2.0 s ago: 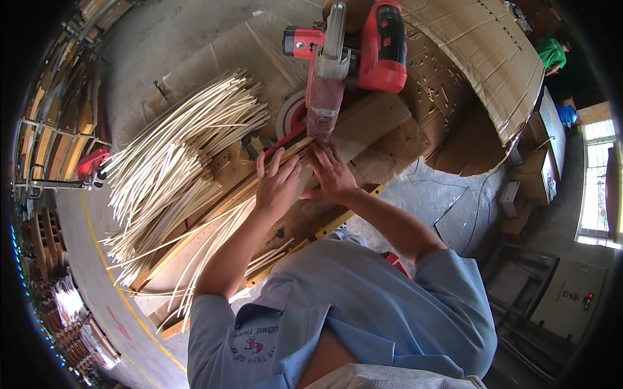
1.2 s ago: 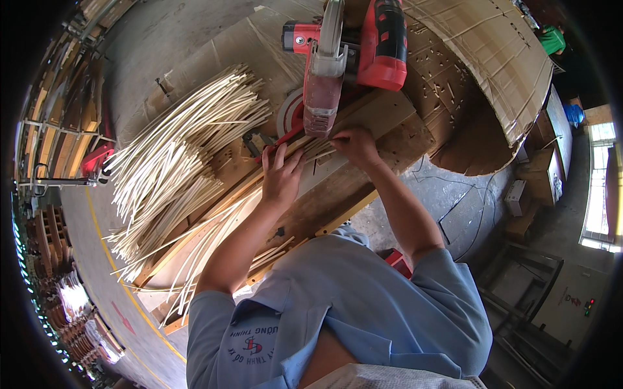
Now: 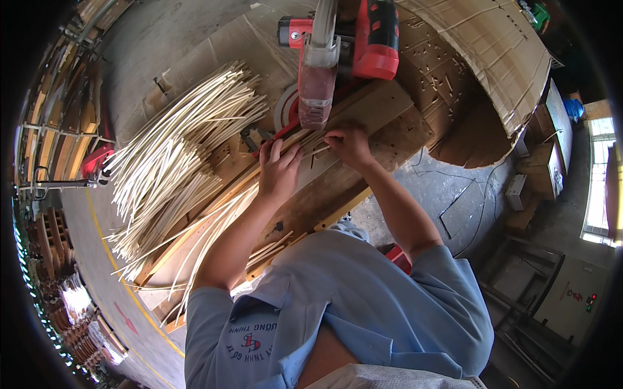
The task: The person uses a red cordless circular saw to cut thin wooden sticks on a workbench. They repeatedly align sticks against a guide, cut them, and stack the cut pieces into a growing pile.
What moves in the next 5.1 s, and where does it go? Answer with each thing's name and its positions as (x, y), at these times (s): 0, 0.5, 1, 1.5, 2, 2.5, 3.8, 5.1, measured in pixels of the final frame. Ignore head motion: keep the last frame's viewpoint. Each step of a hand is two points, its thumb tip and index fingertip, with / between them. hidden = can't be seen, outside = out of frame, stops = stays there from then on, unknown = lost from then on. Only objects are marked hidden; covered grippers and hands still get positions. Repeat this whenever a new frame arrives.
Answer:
right hand: (325, 140)/(327, 136) (324, 146)/(328, 139) (322, 141)/(326, 136) (323, 141)/(328, 128) (323, 142)/(325, 129) (323, 132)/(328, 127) (324, 144)/(327, 139) (316, 159)/(317, 136)

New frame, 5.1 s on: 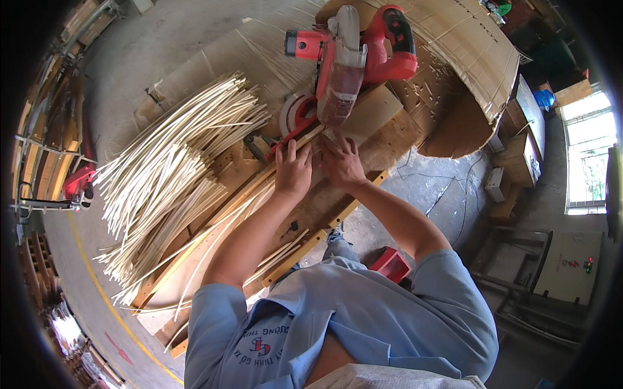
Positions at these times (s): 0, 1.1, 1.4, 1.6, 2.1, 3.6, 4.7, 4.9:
red circular saw: (353, 58) (353, 58) (353, 58) (353, 58) (350, 61) (357, 92) (350, 98) (349, 98)
small bunch of thin sticks: (247, 206) (247, 202) (243, 201) (249, 197) (245, 196) (251, 193) (246, 201) (245, 201)
right hand: (321, 162)/(322, 140) (312, 173)/(317, 141) (311, 175)/(314, 139) (329, 154)/(329, 136) (366, 5)/(367, 16) (371, 77)/(388, 86) (373, 105)/(384, 113) (371, 107)/(385, 114)

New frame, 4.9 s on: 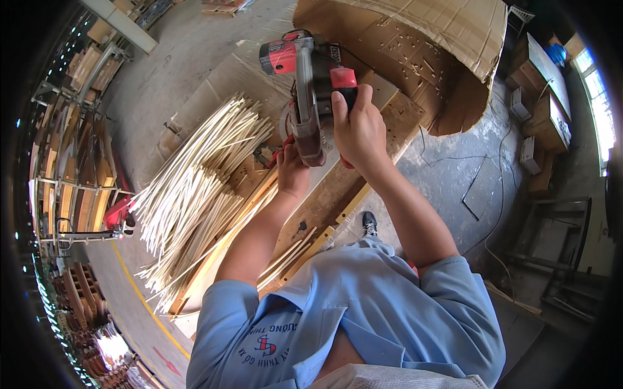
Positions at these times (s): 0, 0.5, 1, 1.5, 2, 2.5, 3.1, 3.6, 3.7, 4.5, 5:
red circular saw: (313, 92) (314, 92) (315, 93) (316, 92) (306, 74) (312, 54) stops
small bunch of thin sticks: (258, 205) (258, 203) (258, 203) (258, 202) (256, 205) (252, 214) (251, 241) (147, 205) (131, 202) (172, 172) hidden
left hand: (310, 159)/(312, 145) (310, 156)/(312, 144) (310, 155)/(314, 144) (314, 155)/(314, 140) (304, 158)/(308, 147) (305, 157)/(308, 148) (288, 210)/(287, 202) (264, 260)/(259, 253) (254, 266)/(250, 259) (261, 277)/(257, 273) (228, 284)/(224, 277)
right hand: (335, 95)/(356, 98) (336, 97)/(356, 99) (337, 105)/(356, 105) (339, 115)/(357, 107) (321, 29)/(347, 35) (363, 49)/(365, 55) (305, 166)/(296, 161) (235, 154)/(237, 143) (203, 149)/(212, 136) (213, 133)/(214, 109) (250, 265)/(239, 257)

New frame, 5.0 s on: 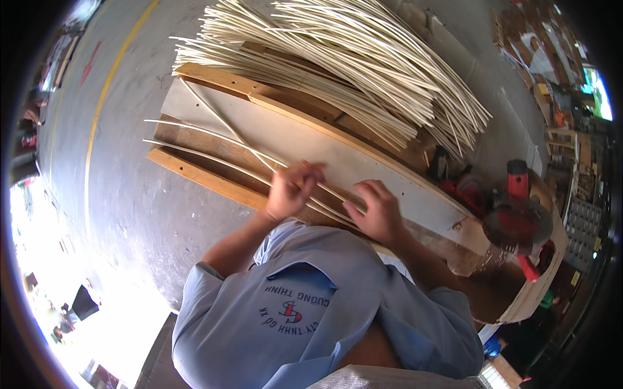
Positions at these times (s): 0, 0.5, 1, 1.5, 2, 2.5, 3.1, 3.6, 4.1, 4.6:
few loose thin sticks: (258, 163) (294, 181) (346, 198) (323, 190) (298, 185) (298, 188) (297, 174) stops
large bundle of thin sticks: hidden hidden hidden hidden (331, 59) (317, 50) (329, 61) (378, 132) (386, 175) (365, 172)
left hand: (314, 175)/(323, 168) (328, 204)/(340, 194) (357, 215)/(363, 203) (353, 210)/(361, 201) (351, 219)/(362, 207) (357, 215)/(360, 205) (352, 197)/(356, 195) (388, 191)/(381, 188) (391, 210)/(390, 207) (374, 209)/(371, 206)
right hand: (354, 200)/(361, 184) (354, 220)/(358, 210) (383, 228)/(391, 222) (391, 228)/(399, 223) (347, 79)/(356, 61) (340, 71)/(348, 52) (375, 107)/(367, 83) (411, 224)/(425, 191) (406, 239)/(418, 218) (390, 231)/(406, 208)

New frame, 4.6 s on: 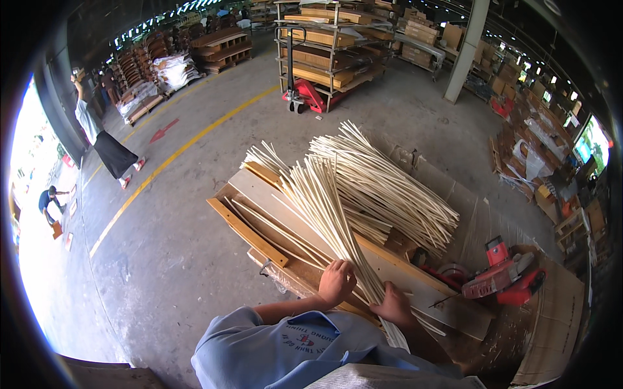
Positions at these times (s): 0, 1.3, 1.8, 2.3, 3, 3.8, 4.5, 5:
large bundle of thin sticks: (349, 248) (354, 251) (359, 253) (352, 252) (345, 255) (293, 228) (310, 240) (310, 240)
left hand: (354, 275)/(351, 272) (362, 247)/(375, 236) (358, 224)/(363, 215) (318, 183)/(324, 172) (243, 102)/(246, 100) (204, 208)/(219, 209) (281, 208)/(302, 212) (364, 234)/(377, 244)
right hand: (370, 304)/(385, 285) (372, 320)/(376, 298) (364, 320)/(369, 295) (366, 323)/(372, 304) (367, 329)/(371, 309) (303, 235)/(307, 224) (300, 243)/(307, 226) (371, 257)/(371, 261)

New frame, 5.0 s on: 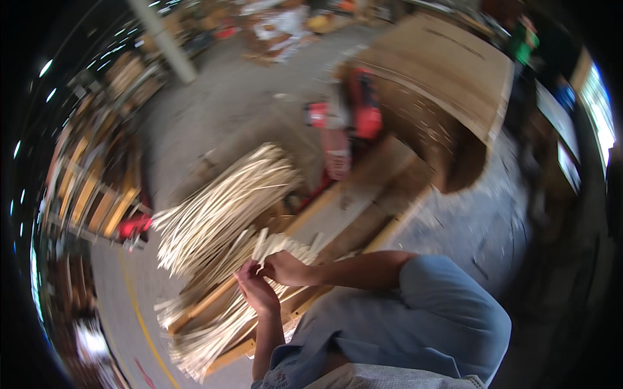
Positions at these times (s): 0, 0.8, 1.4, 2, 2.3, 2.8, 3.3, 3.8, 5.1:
large bundle of thin sticks: (240, 309) (240, 309) (239, 321) (226, 332) (230, 332) (225, 331) (228, 328) (223, 326) (227, 329)
left hand: (235, 274)/(252, 261) (275, 306)/(268, 302) (254, 318)/(262, 310) (222, 343)/(228, 338) (225, 351)/(222, 350) (264, 339)/(240, 325) (249, 325)/(235, 308) (234, 316)/(226, 302) (236, 352)/(247, 349)
right hand: (262, 271)/(268, 270) (322, 262)/(319, 255) (266, 313)/(249, 291) (239, 338)/(226, 321) (233, 320)/(230, 302) (308, 286)/(307, 281) (304, 285)/(302, 284) (289, 276)/(281, 272) (298, 285)/(293, 280)

